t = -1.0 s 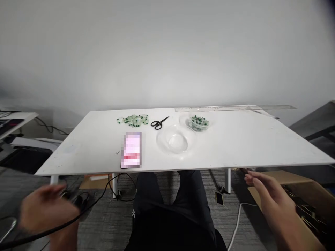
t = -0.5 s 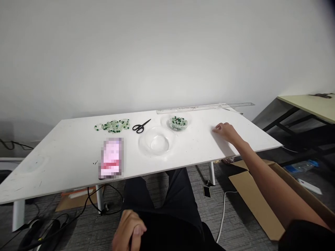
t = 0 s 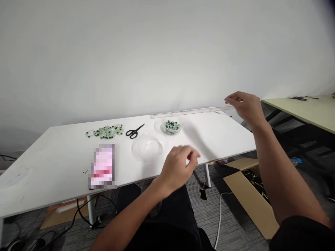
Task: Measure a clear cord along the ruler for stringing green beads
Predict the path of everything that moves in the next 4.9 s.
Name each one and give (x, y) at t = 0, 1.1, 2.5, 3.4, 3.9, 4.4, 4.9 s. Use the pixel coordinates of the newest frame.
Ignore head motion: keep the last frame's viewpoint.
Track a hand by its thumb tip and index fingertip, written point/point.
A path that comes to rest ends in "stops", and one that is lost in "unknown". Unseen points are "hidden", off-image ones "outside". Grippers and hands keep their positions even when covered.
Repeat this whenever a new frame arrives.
clear thin cord: (212, 125) (210, 117) (227, 87) (202, 102) (203, 108) (209, 99) (198, 128)
left hand: (196, 154)/(200, 158) (189, 120)/(189, 122) (231, 79)/(225, 96) (181, 98)/(176, 109) (195, 112)/(193, 124) (202, 123)/(193, 109) (198, 127)/(195, 131)
right hand: (227, 100)/(225, 102) (236, 110)/(237, 113) (232, 87)/(236, 88) (232, 96)/(235, 100) (221, 92)/(224, 95) (222, 83)/(225, 88) (201, 130)/(201, 132)

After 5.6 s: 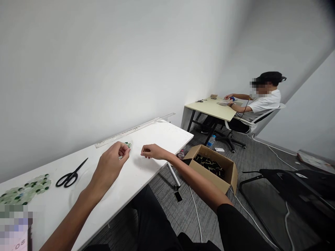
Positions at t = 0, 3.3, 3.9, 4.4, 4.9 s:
clear thin cord: (136, 151) hidden (157, 122) (154, 123) (154, 124)
right hand: (142, 155)/(143, 156) (147, 143)/(150, 134) (157, 119)/(160, 121) (154, 122)/(156, 122) (156, 128)/(157, 127)

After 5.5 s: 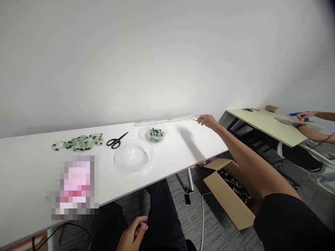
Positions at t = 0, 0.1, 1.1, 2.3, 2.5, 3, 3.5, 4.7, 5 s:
clear thin cord: (196, 121) (201, 114) (187, 119) (176, 134) (175, 133) (172, 131) (187, 118) (179, 125) (176, 123)
left hand: (146, 223)/(149, 220) (146, 226)/(149, 223) (144, 242)/(149, 235) (172, 134)/(173, 137) (168, 132)/(168, 135) (159, 130)/(160, 135) (175, 135)/(166, 127) (170, 123)/(173, 130) (156, 124)/(159, 126)
right hand: (198, 122)/(198, 123) (203, 112)/(203, 114) (190, 120)/(190, 121) (184, 131)/(180, 130) (184, 134)/(181, 135) (185, 129)/(184, 131) (194, 115)/(193, 118) (189, 122)/(188, 125) (196, 120)/(197, 123)

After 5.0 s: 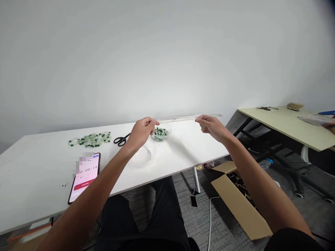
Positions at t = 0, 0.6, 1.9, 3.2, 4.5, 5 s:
clear thin cord: (177, 122) (186, 131) (213, 105) (169, 105) (155, 133) (153, 135)
left hand: (157, 123)/(160, 125) (188, 139)/(188, 148) (190, 91)/(189, 99) (110, 67)/(127, 78) (148, 129)/(140, 134) (142, 127)/(134, 130)
right hand: (198, 120)/(199, 123) (192, 110)/(188, 104) (230, 114)/(235, 111) (205, 135)/(207, 126) (171, 127)/(171, 134) (169, 132)/(168, 139)

